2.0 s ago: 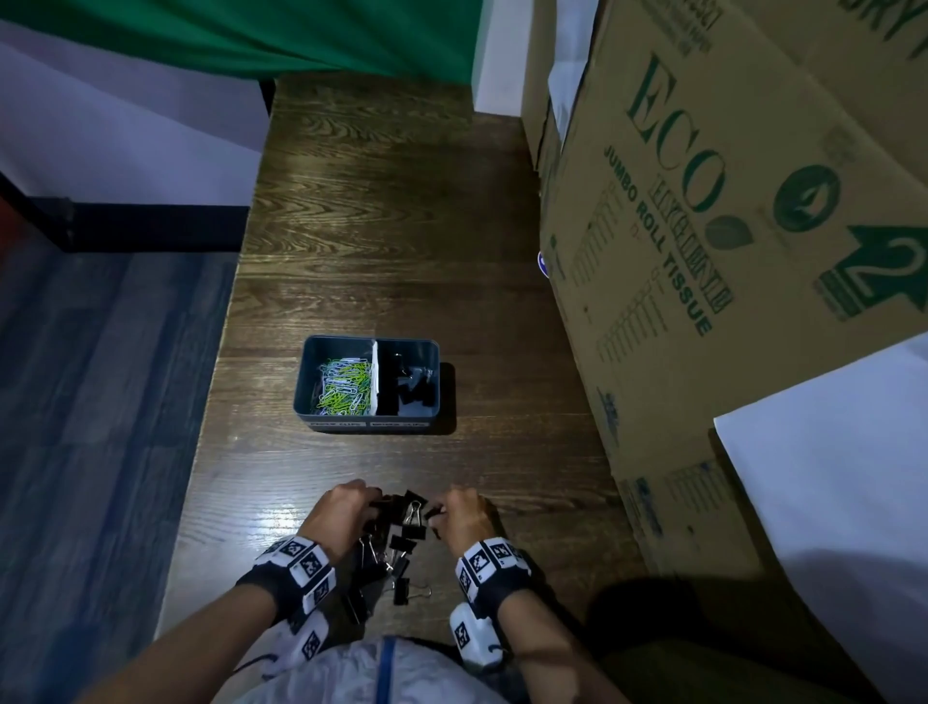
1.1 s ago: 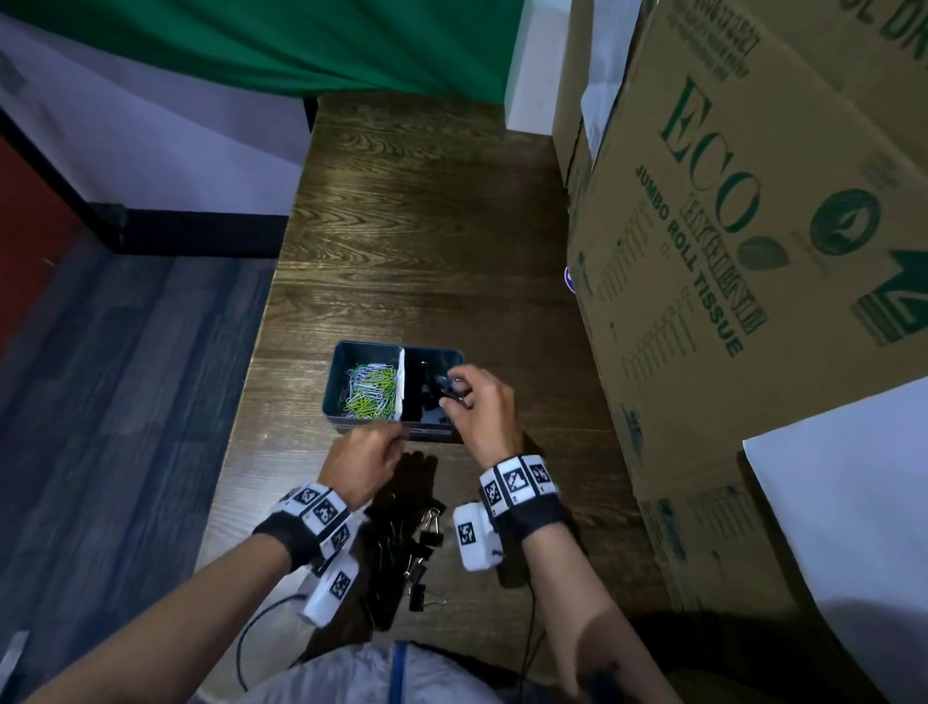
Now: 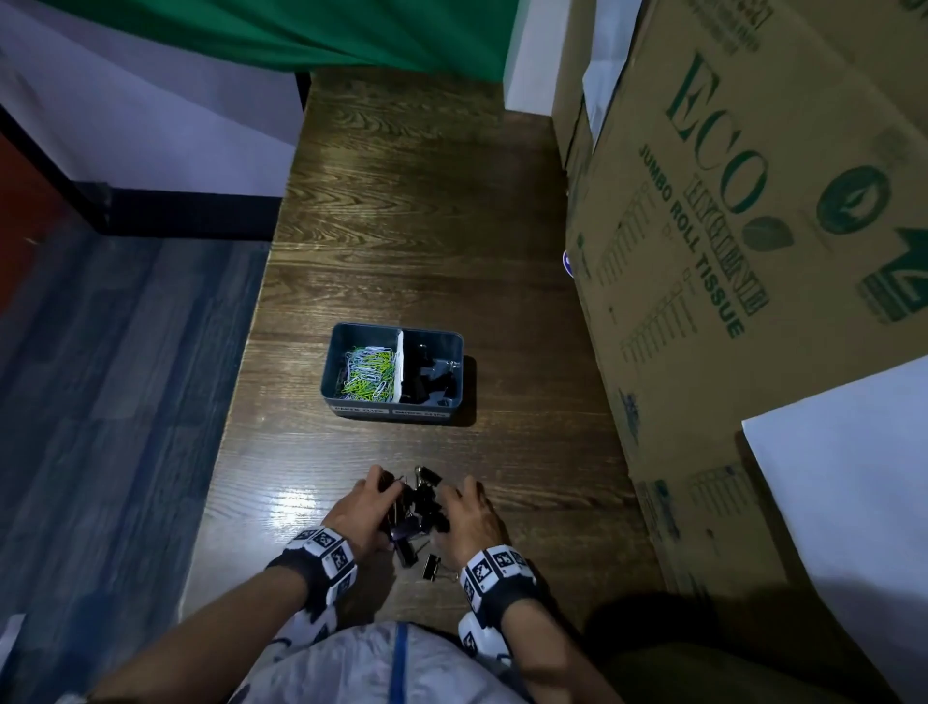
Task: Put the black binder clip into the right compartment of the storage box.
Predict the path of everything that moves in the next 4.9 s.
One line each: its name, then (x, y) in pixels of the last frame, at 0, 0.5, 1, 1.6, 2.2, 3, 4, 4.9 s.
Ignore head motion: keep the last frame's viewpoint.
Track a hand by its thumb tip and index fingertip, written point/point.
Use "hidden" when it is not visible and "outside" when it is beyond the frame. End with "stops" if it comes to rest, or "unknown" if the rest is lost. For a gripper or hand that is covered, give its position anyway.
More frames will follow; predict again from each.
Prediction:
black binder clip: (386, 480) (399, 493) (435, 368) hidden hidden hidden hidden hidden
black binder clip: hidden hidden hidden (413, 437) (435, 483) (437, 513) (448, 383) hidden
left hand: (385, 547)/(403, 484) (384, 501)/(389, 503) (434, 373)/(437, 361) (396, 553)/(386, 488) (397, 569)/(390, 503) (384, 522)/(394, 504) (400, 553)/(415, 489) (392, 525)/(395, 494)
right hand: (435, 540)/(439, 491) (443, 520)/(450, 509) (453, 470)/(454, 457) (426, 456)/(419, 439) (418, 555)/(425, 479) (454, 520)/(435, 492) (443, 394)/(448, 373) (452, 526)/(437, 491)

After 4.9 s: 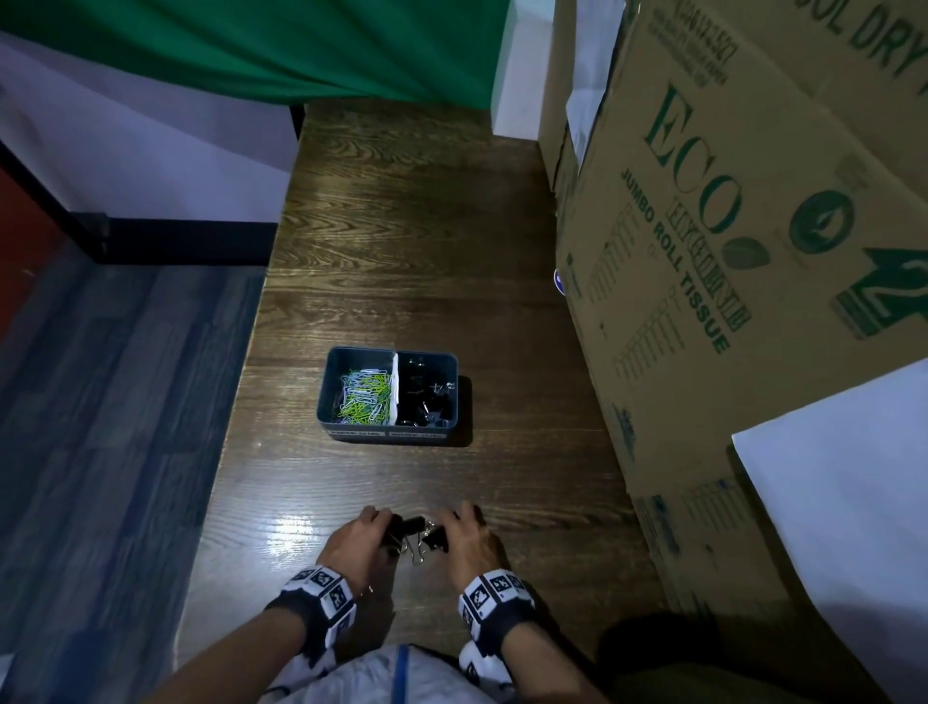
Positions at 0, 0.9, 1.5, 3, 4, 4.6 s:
black binder clip: (435, 538) (454, 430) hidden hidden hidden hidden
black binder clip: hidden hidden (368, 572) (416, 456) hidden hidden
black binder clip: hidden hidden (447, 547) (461, 532) hidden hidden
black binder clip: hidden hidden hidden (389, 553) (387, 555) (401, 521)
left hand: (390, 549)/(393, 518) (396, 494)/(391, 478) (355, 603)/(378, 569) (399, 473)/(404, 472) (364, 620)/(387, 578) (399, 538)/(393, 535)
right hand: (451, 549)/(435, 513) (443, 438)/(448, 428) (465, 579)/(460, 513) (468, 551)/(460, 550) (466, 553)/(442, 510) (472, 553)/(461, 525)

